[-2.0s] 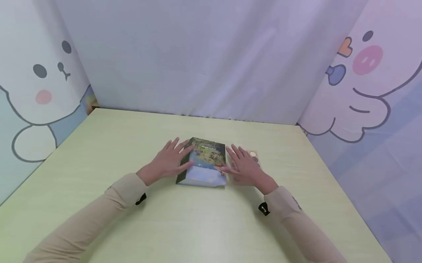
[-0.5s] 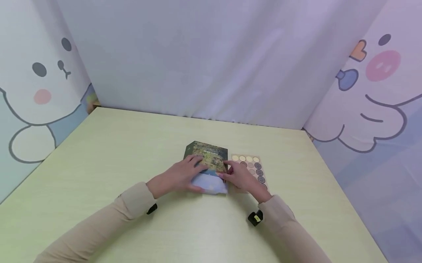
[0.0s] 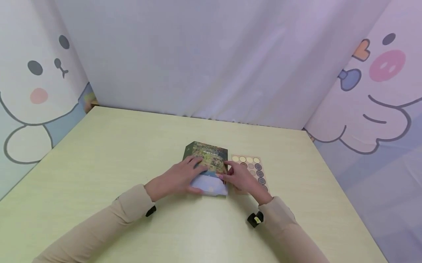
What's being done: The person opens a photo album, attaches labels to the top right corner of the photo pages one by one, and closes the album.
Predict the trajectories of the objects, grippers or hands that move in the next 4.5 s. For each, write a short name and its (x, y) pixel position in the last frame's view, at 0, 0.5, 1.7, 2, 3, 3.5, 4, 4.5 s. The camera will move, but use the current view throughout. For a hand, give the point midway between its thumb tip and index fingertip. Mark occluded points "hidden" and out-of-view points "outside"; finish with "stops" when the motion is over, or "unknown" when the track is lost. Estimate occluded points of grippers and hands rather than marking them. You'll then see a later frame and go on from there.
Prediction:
photo album with illustrated green cover: (206, 168) (206, 167) (207, 164) (207, 164) (207, 161) (206, 164) (201, 164) (191, 163)
left hand: (206, 182) (207, 182) (207, 182) (207, 181) (209, 177) (209, 162) (182, 156) (155, 158)

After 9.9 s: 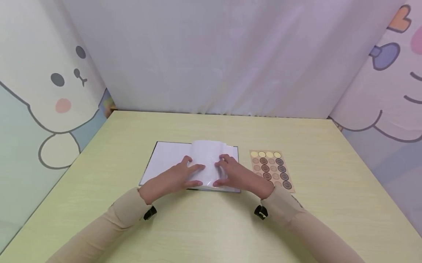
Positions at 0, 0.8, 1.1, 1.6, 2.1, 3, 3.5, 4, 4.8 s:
left hand: (202, 178) (201, 175) (200, 174) (197, 172) (189, 167) (167, 168) (155, 166) (148, 168) (149, 175)

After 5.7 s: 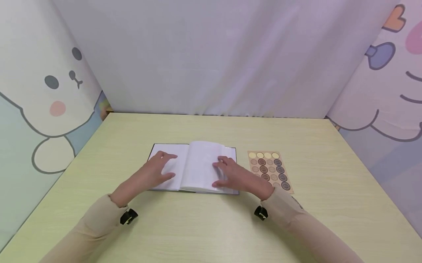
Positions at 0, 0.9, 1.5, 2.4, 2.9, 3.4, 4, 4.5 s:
left hand: (173, 167) (194, 176) (197, 178) (197, 180) (198, 179) (198, 178) (200, 179) (196, 178)

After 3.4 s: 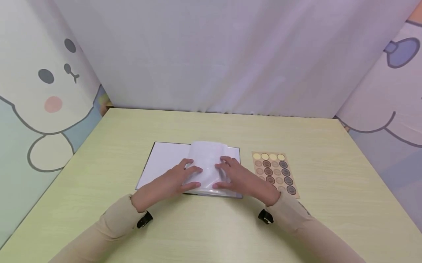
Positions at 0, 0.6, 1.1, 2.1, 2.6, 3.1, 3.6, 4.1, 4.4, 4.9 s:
left hand: (199, 181) (201, 181) (198, 181) (187, 174) (171, 172) (155, 171) (144, 175) (140, 184) (142, 182) (170, 171)

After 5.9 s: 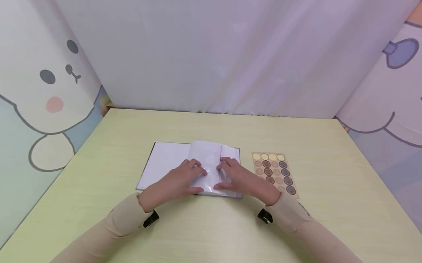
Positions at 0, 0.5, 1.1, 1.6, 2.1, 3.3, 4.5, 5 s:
left hand: (204, 185) (204, 187) (204, 187) (205, 184) (199, 179) (155, 165) (146, 175) (145, 181)

